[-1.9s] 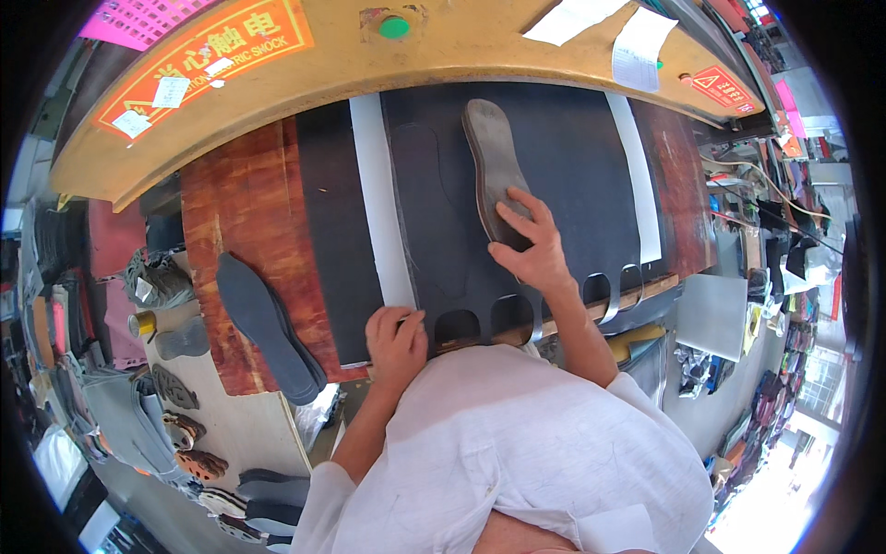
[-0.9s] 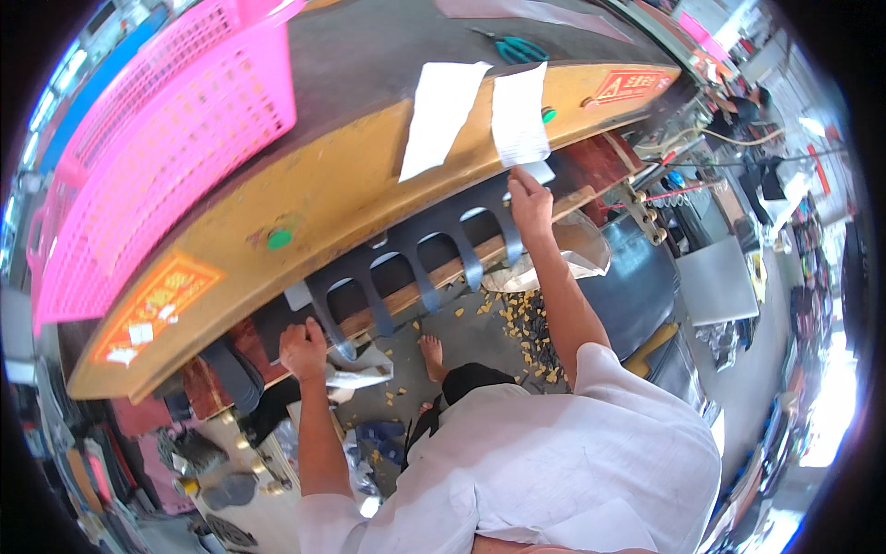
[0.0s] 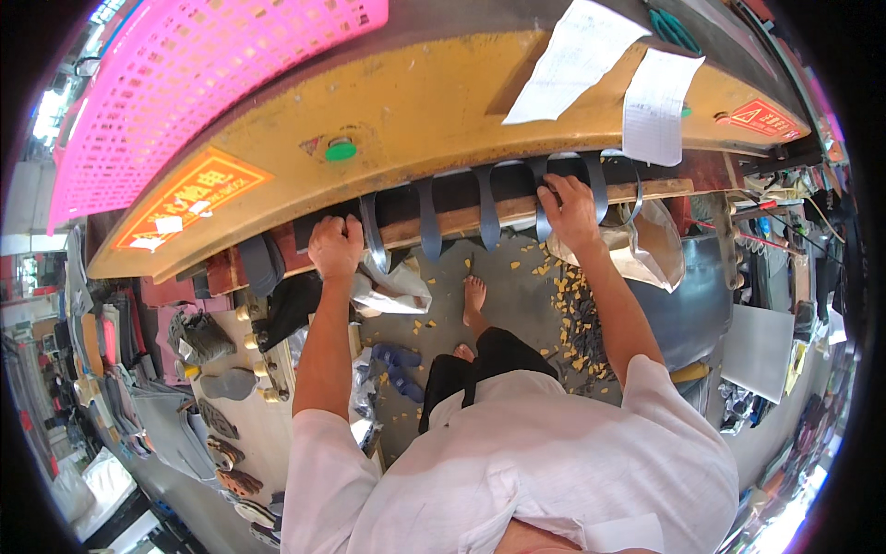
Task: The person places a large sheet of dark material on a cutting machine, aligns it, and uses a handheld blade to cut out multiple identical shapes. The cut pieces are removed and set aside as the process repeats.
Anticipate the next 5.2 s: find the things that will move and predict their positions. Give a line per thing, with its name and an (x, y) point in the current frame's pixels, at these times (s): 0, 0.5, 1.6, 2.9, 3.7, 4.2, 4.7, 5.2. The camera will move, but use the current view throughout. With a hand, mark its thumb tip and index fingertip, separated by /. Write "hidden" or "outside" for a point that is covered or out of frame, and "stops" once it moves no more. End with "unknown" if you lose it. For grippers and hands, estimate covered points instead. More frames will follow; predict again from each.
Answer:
sole-shaped metal cutting die: hidden (460, 212) (522, 223) hidden (532, 238) (579, 254) (574, 213) hidden
large dark sheet of material: (464, 191) (508, 231) (493, 263) (493, 198) (507, 275) (511, 301) (508, 264) (510, 195)
red-brown wooden sliding cutting table: (457, 208) (472, 259) (490, 286) (486, 215) (510, 294) (514, 314) (510, 279) (504, 218)
left hand: (352, 218)/(345, 235) (401, 283)/(394, 302) (451, 323)/(442, 334) (445, 223)/(438, 225) (509, 334)/(501, 340) (512, 353)/(505, 362) (503, 307)/(494, 317) (501, 236)/(493, 239)
right hand: (544, 189)/(547, 178) (485, 260)/(499, 220) (518, 290)/(517, 259) (540, 212)/(547, 210) (536, 315)/(539, 277) (576, 323)/(580, 297) (570, 278)/(573, 249) (668, 171)/(682, 155)

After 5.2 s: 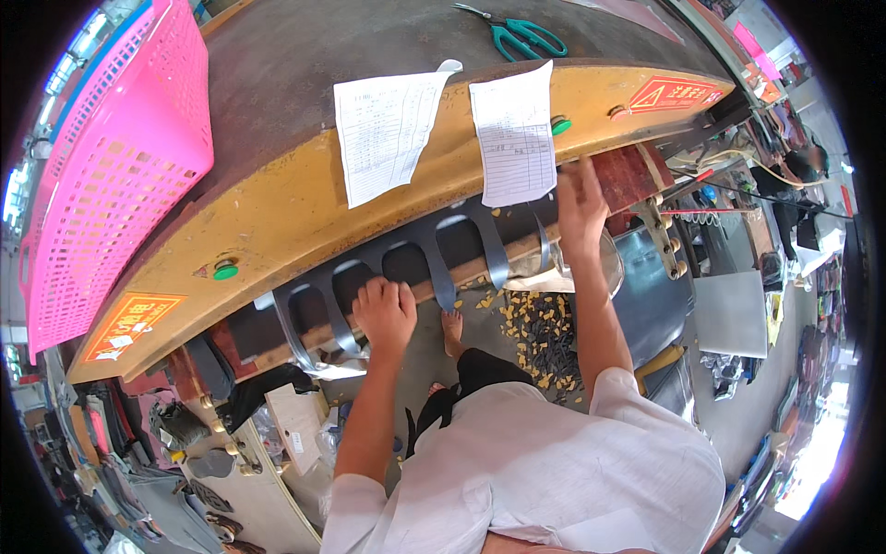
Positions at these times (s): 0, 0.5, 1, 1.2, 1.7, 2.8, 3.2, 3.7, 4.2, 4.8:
sole-shaped metal cutting die: hidden hidden hidden (458, 219) (467, 263) (537, 277) (538, 277) (533, 280) (520, 289) (528, 288)
large dark sheet of material: (401, 247) (381, 247) (383, 251) (408, 268) (421, 340) (461, 354) (447, 357) (453, 335) stops
red-brown wooden sliding cutting table: (408, 266) (385, 266) (404, 268) (423, 284) (444, 325) (457, 319) stops
left hand: (403, 286)/(397, 291) (396, 271)/(387, 275) (401, 283)/(392, 289) (422, 333)/(415, 336) (485, 361)/(477, 371) (477, 377)/(474, 393) (483, 374)/(477, 388) (472, 378)/(468, 395) (498, 336)/(484, 314) (498, 337)/(492, 311)
right hand: (560, 178)/(574, 156) (472, 243)/(469, 231) (478, 259)/(476, 252) (503, 293)/(503, 275) (460, 309)/(473, 255) (519, 279)/(530, 231) (513, 285)/(531, 230) (553, 341)/(585, 299) (541, 360)/(567, 322) (558, 364)/(573, 322)

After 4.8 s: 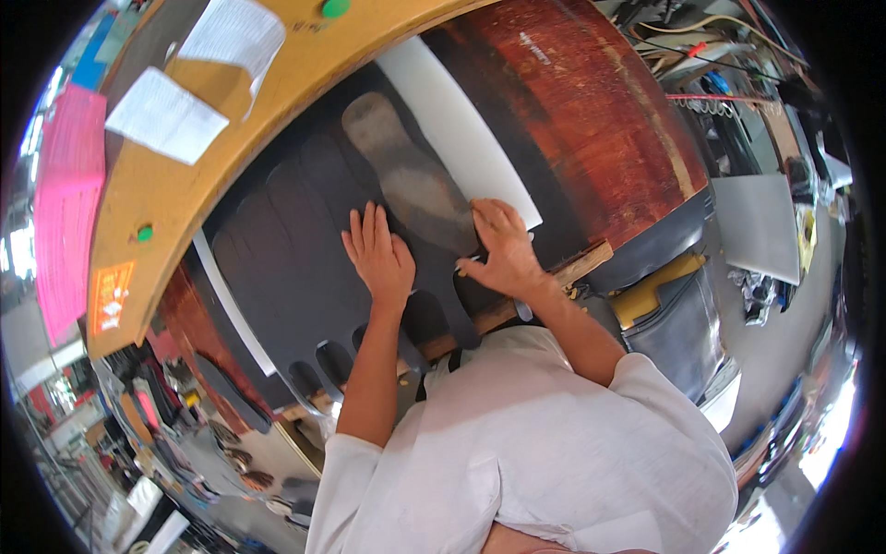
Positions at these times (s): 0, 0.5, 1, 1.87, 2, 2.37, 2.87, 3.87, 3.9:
sole-shaped metal cutting die: (408, 177) (413, 173) (413, 173) (413, 173) hidden hidden hidden (402, 117) (416, 117)
large dark sheet of material: (318, 242) (318, 242) (318, 242) (282, 186) (281, 173) (279, 171) (282, 170) (321, 227) (322, 228)
red-brown wooden sliding cutting table: (381, 229) (381, 229) (381, 229) (350, 175) (345, 166) (343, 163) (332, 164) (385, 217) (385, 217)
left hand: (391, 237)/(380, 210) (391, 245)/(380, 222) (392, 248)/(383, 228) (374, 228)/(370, 216) (364, 204)/(358, 192) (341, 157)/(336, 150) (343, 147)/(337, 144) (417, 243)/(415, 225) (419, 247)/(418, 229)
right hand: (466, 262)/(475, 210) (484, 209)/(483, 175) (473, 221)/(474, 195) (433, 127)/(440, 101) (382, 108)/(395, 62) (382, 62)/(391, 20) (399, 99)/(407, 90) (442, 160)/(427, 119) (457, 152)/(440, 111)

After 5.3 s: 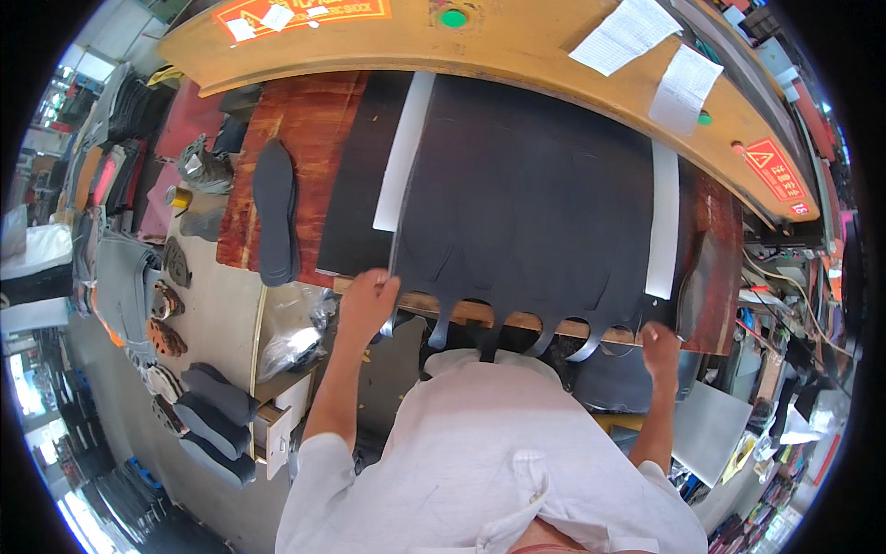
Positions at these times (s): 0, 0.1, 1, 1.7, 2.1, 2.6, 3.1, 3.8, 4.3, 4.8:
large dark sheet of material: (523, 208) (527, 202) (520, 214) (528, 212) (531, 208) (530, 207) (529, 218) (530, 216) (531, 208) (507, 175)
bunch of dark cut insoles: (450, 187) (450, 187) (576, 46) (532, 185) (619, 144) (555, 255) (613, 199) (675, 212) (645, 234) (678, 209)
left hand: (392, 277)/(384, 281) (397, 247)/(386, 246) (393, 235)/(387, 236) (470, 239)/(469, 260) (501, 278)/(489, 276) (514, 257)/(512, 268) (558, 266)/(554, 273) (600, 287)/(596, 295) (603, 274)/(600, 284) (612, 277)/(597, 191)
right hand: (645, 327)/(647, 330) (643, 290)/(646, 281) (592, 54)/(589, 61) (538, 183)/(547, 207) (638, 189)/(632, 160) (556, 278)/(555, 245) (623, 275)/(608, 243) (694, 268)/(691, 225) (655, 257)/(659, 246) (749, 192)/(712, 165)

